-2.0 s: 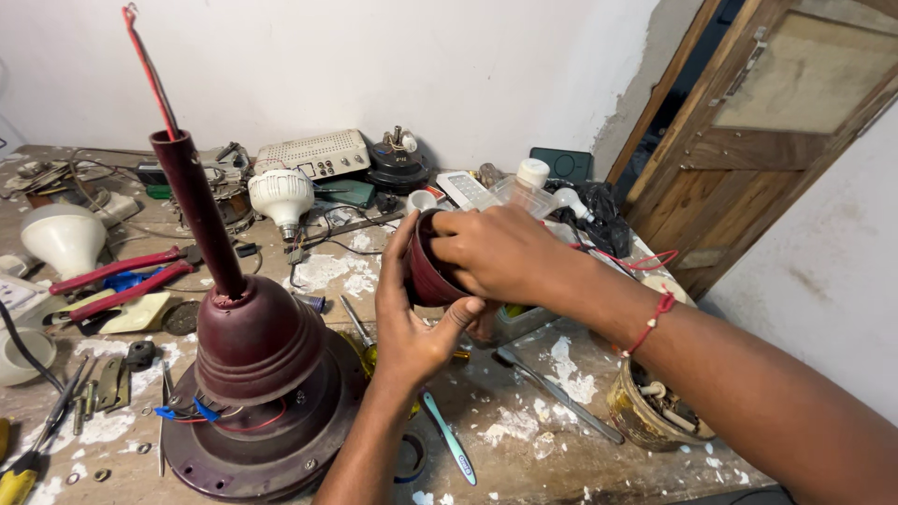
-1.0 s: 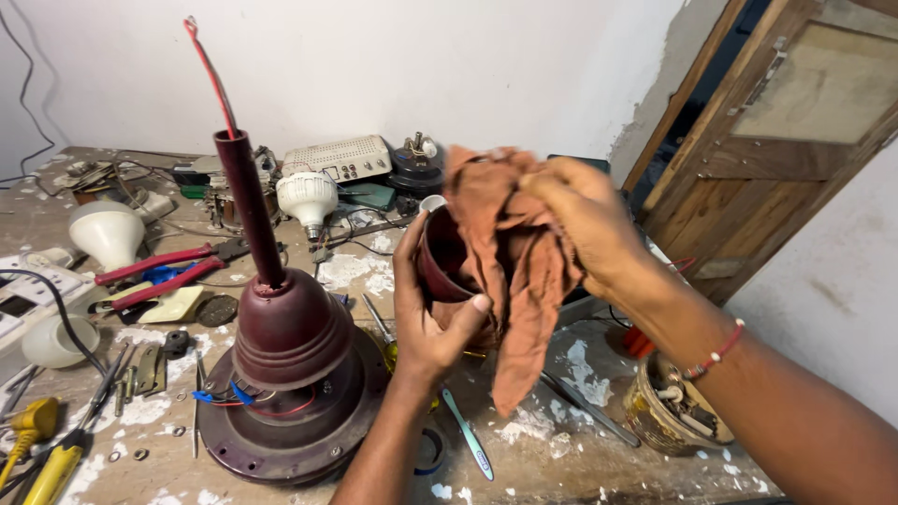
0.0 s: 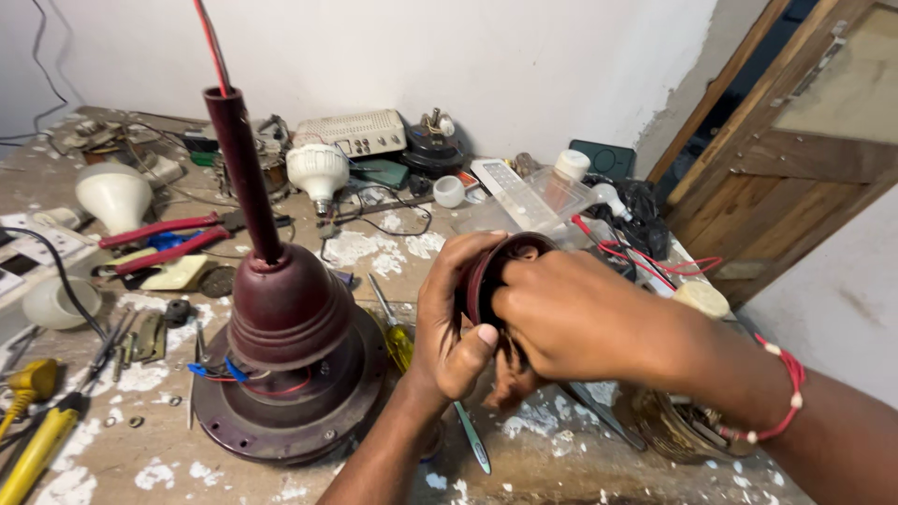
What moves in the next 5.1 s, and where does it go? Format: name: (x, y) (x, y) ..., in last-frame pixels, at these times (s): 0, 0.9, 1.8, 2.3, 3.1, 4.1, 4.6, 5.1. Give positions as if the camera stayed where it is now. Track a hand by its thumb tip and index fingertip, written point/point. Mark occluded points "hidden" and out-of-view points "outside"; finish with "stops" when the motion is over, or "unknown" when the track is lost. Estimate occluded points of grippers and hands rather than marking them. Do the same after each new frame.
maroon fan canopy cup: (488, 278) (496, 255) (515, 313) (501, 305) hidden (487, 259) (427, 215) (449, 216)
rust-brown cloth rag: (514, 368) (502, 341) (543, 281) (522, 370) (486, 351) (541, 294) (478, 283) (492, 277)
left hand: (488, 329)/(485, 242) (501, 305)/(474, 224) (463, 280)/(486, 245) (475, 302)/(481, 262) (405, 266)/(414, 225) (455, 244)/(473, 227) (430, 235)/(386, 228) (417, 237)/(406, 210)
right hand: (512, 335)/(521, 319) (489, 275)/(490, 276) (546, 274)/(545, 250) (513, 338)/(518, 328) (453, 260)/(440, 267) (529, 200)/(511, 202) (461, 224)/(495, 203) (500, 173)/(505, 171)

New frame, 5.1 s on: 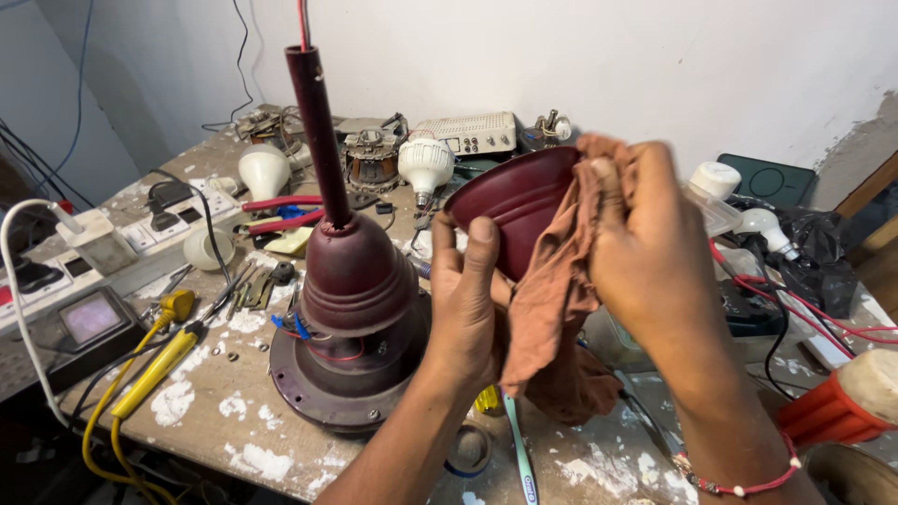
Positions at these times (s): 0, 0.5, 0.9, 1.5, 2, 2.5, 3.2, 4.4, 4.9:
maroon fan canopy cup: (522, 210) (463, 199) (498, 206) (477, 203) (523, 205) (523, 220) (522, 242) (503, 239) hidden
rust-brown cloth rag: (561, 288) (520, 279) (536, 285) (532, 273) (569, 279) (570, 301) (570, 321) hidden hidden
left hand: (476, 226)/(479, 201) (463, 226)/(453, 202) (483, 230)/(470, 209) (469, 226)/(473, 198) (503, 240)/(499, 198) (497, 237)/(532, 213) (564, 278)/(494, 183) (551, 293)/(474, 204) (531, 280)/(507, 232)
right hand: (585, 161)/(597, 162) (506, 210)/(539, 182) (566, 183)/(563, 189) (549, 178)/(532, 154) (615, 167)/(589, 147) (573, 223)/(534, 210) (566, 239)/(554, 230) (494, 249)/(481, 245) (477, 251)/(469, 252)

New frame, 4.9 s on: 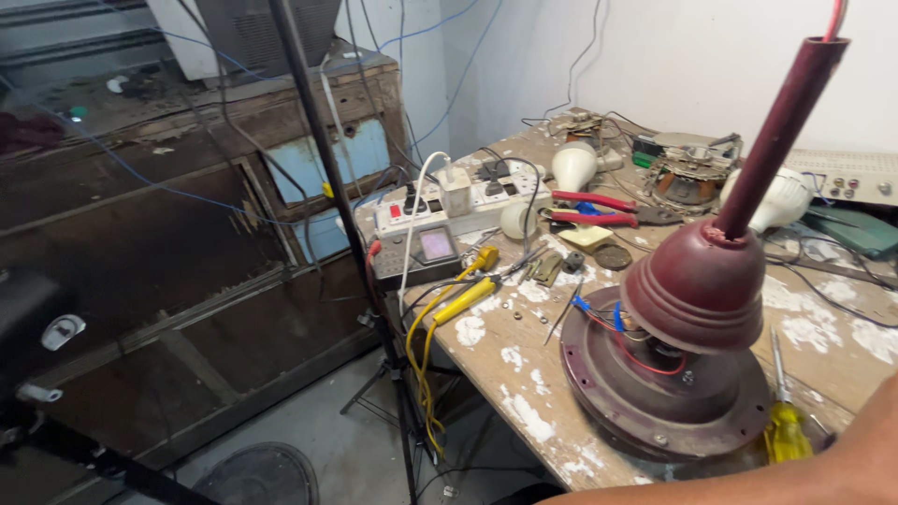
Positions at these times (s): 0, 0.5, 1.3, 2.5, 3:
left hand: outside outside (895, 300)/outside outside outside
right hand: (840, 328)/(817, 323) (832, 306)/(810, 308) outside outside outside

